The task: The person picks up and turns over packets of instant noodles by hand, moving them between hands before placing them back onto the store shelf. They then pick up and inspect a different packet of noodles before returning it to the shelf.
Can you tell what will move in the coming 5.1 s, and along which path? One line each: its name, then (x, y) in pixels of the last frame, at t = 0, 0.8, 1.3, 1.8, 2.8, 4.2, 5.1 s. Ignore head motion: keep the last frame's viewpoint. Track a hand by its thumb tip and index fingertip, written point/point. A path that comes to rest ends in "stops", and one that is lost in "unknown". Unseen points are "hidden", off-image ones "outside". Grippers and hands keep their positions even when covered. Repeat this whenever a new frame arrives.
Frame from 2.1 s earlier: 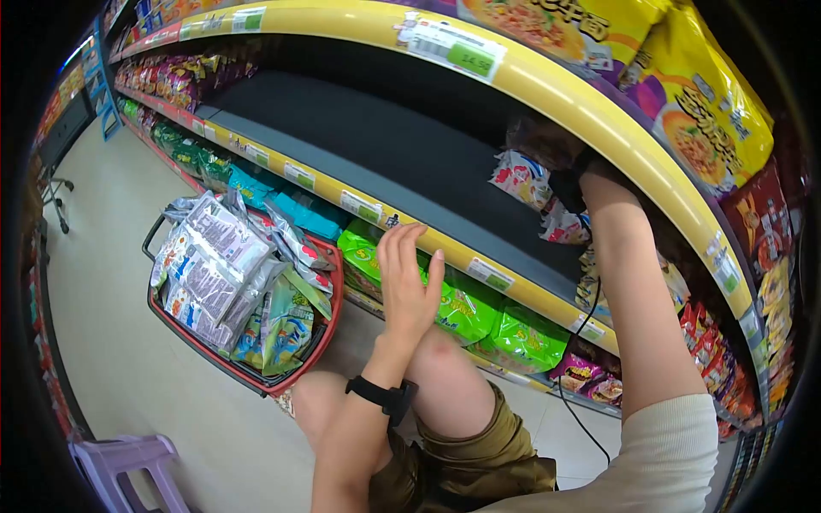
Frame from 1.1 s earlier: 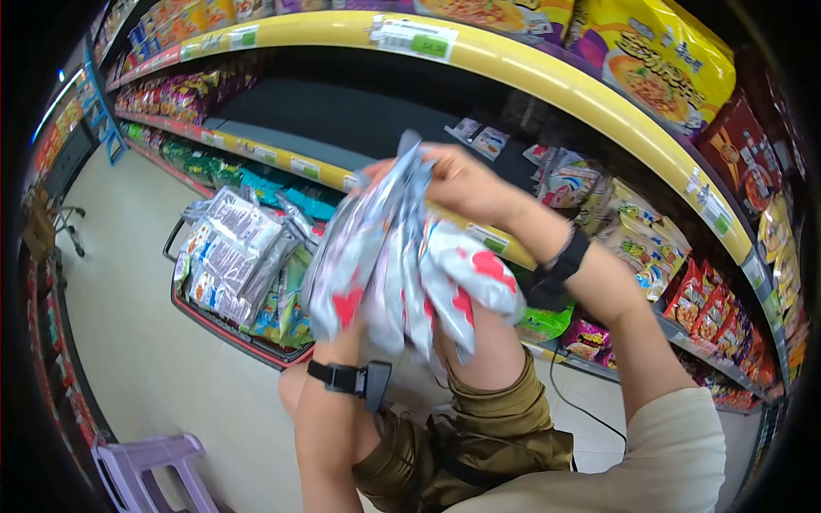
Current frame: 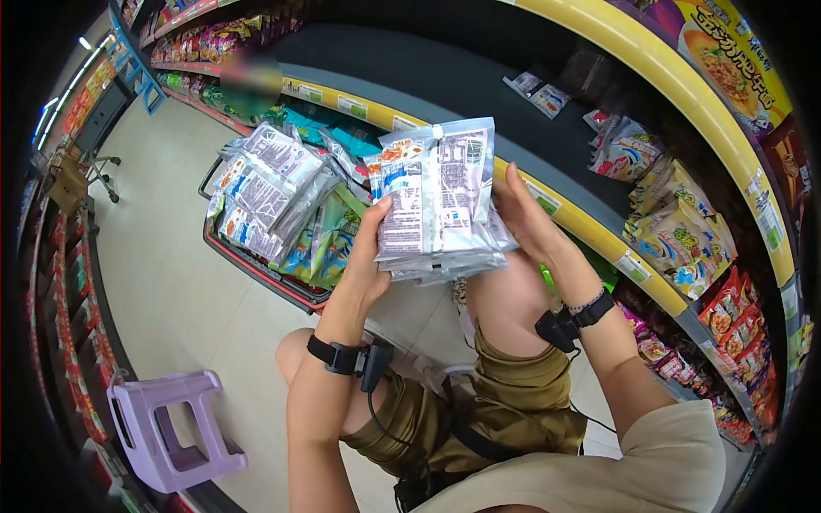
large bunch of silver noodle packets: (436, 201) (426, 195) (433, 194) (440, 198) (440, 199) (414, 205) (415, 200)
left hand: (384, 196)/(416, 197) (378, 195)/(397, 196) (385, 191)/(403, 193) (399, 192)/(402, 193) (396, 190)/(388, 189) (352, 198)/(372, 202) (350, 198)/(362, 202)
right hand: (509, 163)/(463, 181) (462, 208)/(450, 182) (465, 207)/(457, 183) (462, 212)/(447, 196) (461, 208)/(445, 192) (487, 181)/(457, 175) (471, 191)/(449, 185)

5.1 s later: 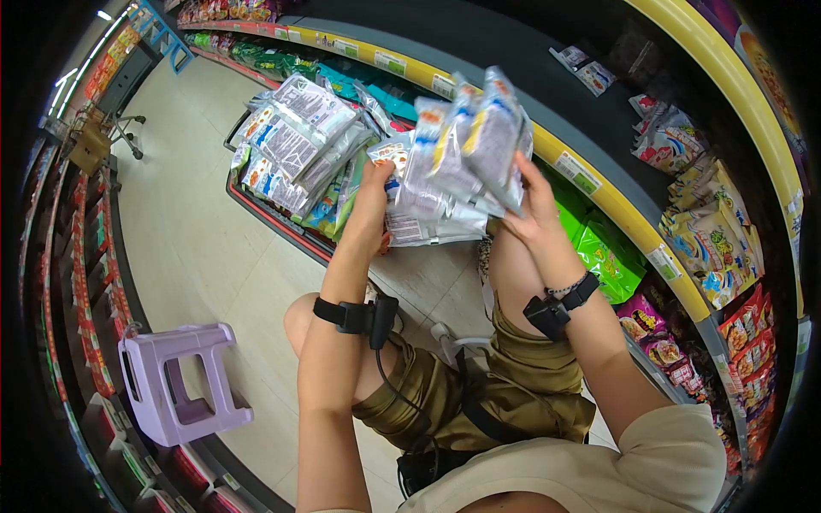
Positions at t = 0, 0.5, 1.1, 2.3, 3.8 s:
large bunch of silver noodle packets: (452, 160) (449, 161) (450, 153) (498, 162) (448, 198)
left hand: (383, 152)/(395, 159) (385, 155)/(394, 152) (393, 153)/(377, 142) (390, 169)/(380, 147) (406, 184)/(407, 188)
right hand: (512, 157)/(488, 148) (529, 146)/(505, 136) (497, 164)/(484, 149) (606, 152)/(579, 116) (497, 186)/(473, 182)

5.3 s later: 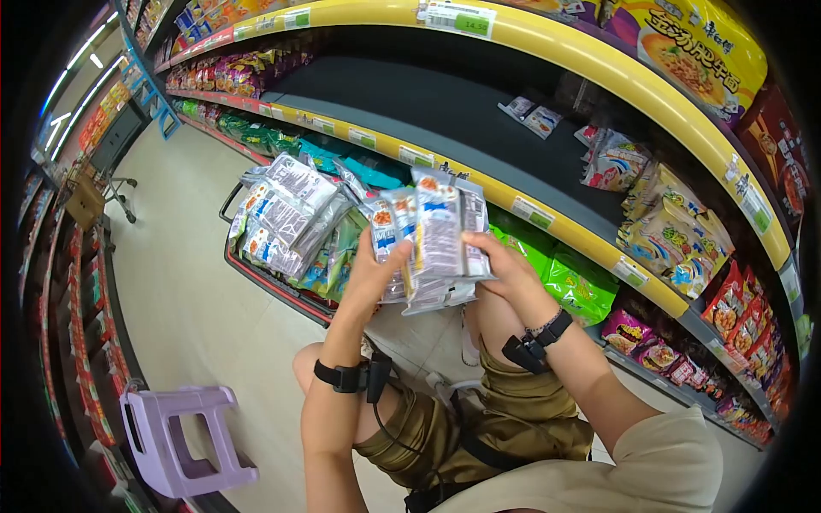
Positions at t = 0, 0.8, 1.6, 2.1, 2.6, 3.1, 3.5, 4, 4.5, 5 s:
large bunch of silver noodle packets: (434, 239) (466, 105) (455, 96) (454, 92) (438, 94) (416, 99) (427, 103) stops
silver noodle packet: (531, 115) (531, 115) (531, 115) (531, 115) (531, 115) (531, 115) (533, 114) (502, 119) (536, 151) (538, 236)
left hand: (403, 241)/(378, 222) (454, 117)/(417, 80) (449, 139)/(418, 70) (447, 135)/(433, 85) (429, 112)/(414, 88) (375, 85)/(367, 87) (445, 78)/(415, 64) (489, 140)/(508, 139) (508, 161)/(529, 154) (510, 178)/(523, 188)
right hand: (469, 233)/(449, 226) (508, 104)/(498, 105) (462, 110)/(491, 89) (456, 124)/(466, 85) (438, 131)/(469, 80) (422, 144)/(442, 98) (497, 114)/(506, 99) (528, 142)/(527, 139) (560, 210)/(560, 212) (600, 208)/(582, 202)

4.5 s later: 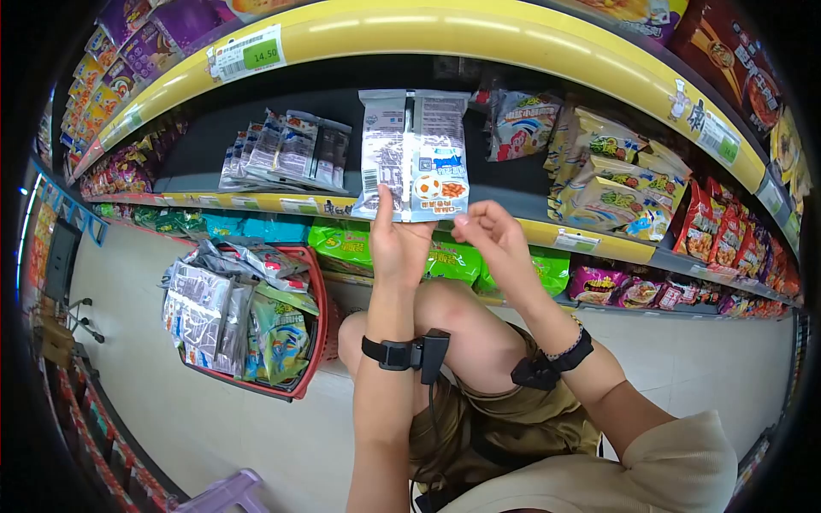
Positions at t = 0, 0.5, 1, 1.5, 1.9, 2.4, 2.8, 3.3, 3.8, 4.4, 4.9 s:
silver noodle packet: (414, 154) (451, 252) (436, 180) (437, 174) (362, 134) (324, 131) (326, 141) stops
small bunch of silver noodle packets: (522, 126) (522, 126) (522, 126) (522, 126) (522, 126) (522, 126) (525, 117) (523, 117) (441, 172) (434, 168) (415, 154)
left hand: (379, 187)/(405, 163) (386, 208)/(411, 206) (403, 202)/(405, 181) (394, 201)/(398, 180) (363, 168)/(331, 155) (357, 167)/(327, 145) (429, 176)/(415, 152) (427, 179)/(414, 156) (371, 182)/(407, 164) (379, 193)/(400, 169) (326, 191)/(372, 156)
right hand: (459, 222)/(463, 220) (509, 200)/(487, 196) (492, 227)/(472, 209) (483, 226)/(467, 203) (396, 215)/(401, 165) (372, 213)/(360, 180) (477, 150)/(488, 111) (461, 138)/(509, 100) (492, 171)/(492, 129) (488, 163)/(502, 115) (486, 181)/(489, 135)

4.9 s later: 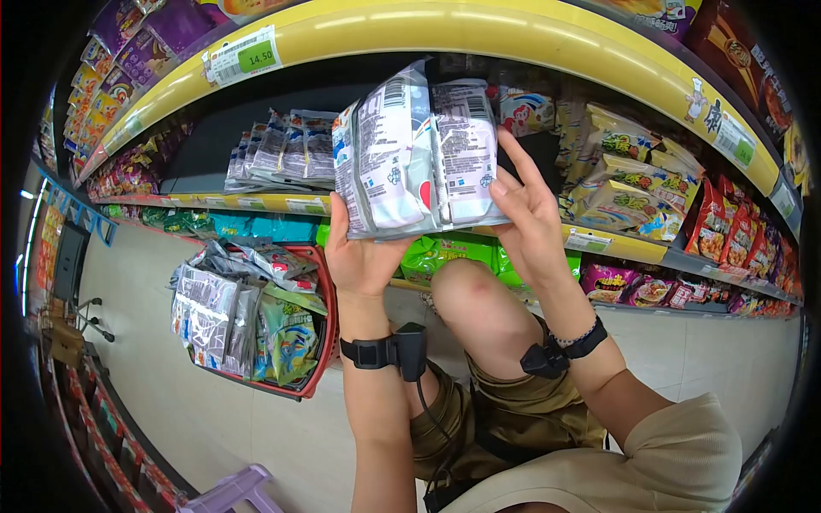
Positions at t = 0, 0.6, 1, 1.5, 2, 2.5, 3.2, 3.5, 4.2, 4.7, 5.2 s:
small bunch of silver noodle packets: (419, 156) (422, 159) (420, 170) (370, 147) (341, 152) (327, 151) stops
small bunch of silver noodle packets: (526, 110) (526, 110) (526, 110) (526, 110) (526, 110) (527, 106) (438, 150) (426, 155) (403, 142) (401, 145) (394, 145)
left hand: (330, 194)/(377, 157) (334, 196)/(371, 159) (380, 187)/(373, 155) (367, 151)/(330, 146) (335, 174)/(292, 181) (420, 171)/(375, 144) (403, 191)/(387, 162) (397, 198)/(380, 168) (376, 196)/(355, 171) (374, 196)/(356, 174) (378, 190)/(354, 174)
right hand: (495, 184)/(498, 134) (495, 193)/(502, 137) (473, 198)/(486, 143) (386, 193)/(398, 137) (356, 207)/(358, 151) (474, 122)/(504, 88) (489, 177)/(501, 125) (478, 179)/(488, 129) (445, 209)/(464, 144) (452, 211)/(468, 150) (451, 206)/(463, 158)

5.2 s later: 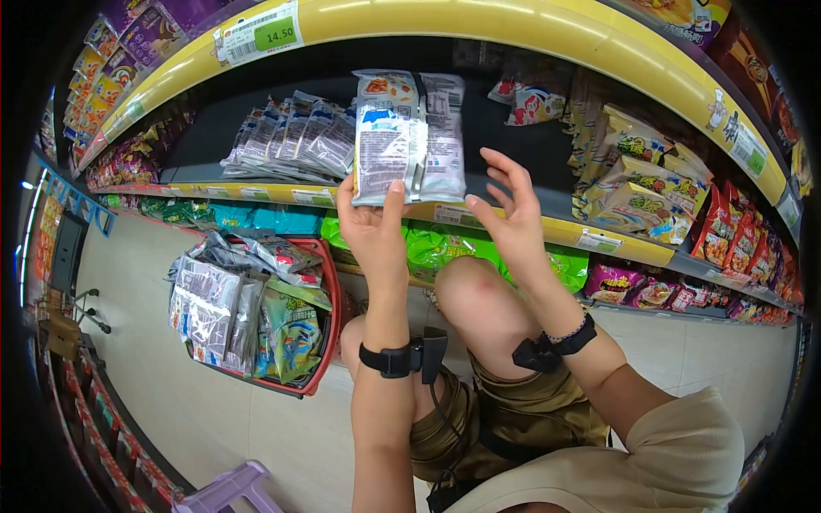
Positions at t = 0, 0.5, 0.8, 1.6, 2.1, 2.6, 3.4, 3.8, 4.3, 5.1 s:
small bunch of silver noodle packets: (408, 137) (376, 134) (412, 141) stops
silver noodle packet: (535, 104) (535, 104) (526, 102) (406, 139) (498, 122) (424, 109) (399, 133) (374, 136) stops
silver noodle packet: hidden hidden hidden (524, 90) (524, 90) (524, 90) (524, 90) (524, 90) (522, 92) (450, 147)
left hand: (395, 182)/(369, 165) (382, 156)/(322, 139) (410, 172)/(368, 145) (410, 184)/(397, 168) (418, 186)/(417, 151) (408, 163)/(378, 147) (417, 163)/(368, 146) (388, 161)/(360, 135) (403, 161)/(388, 140) (429, 187)/(427, 159)
right hand: (470, 201)/(484, 153) (420, 211)/(409, 174) (484, 111)/(506, 83) (508, 170)/(512, 145) (531, 197)/(532, 194) (456, 208)/(458, 164) (422, 194)/(434, 154) (408, 194)/(414, 151) (482, 91)/(509, 78) (523, 164)/(509, 146)

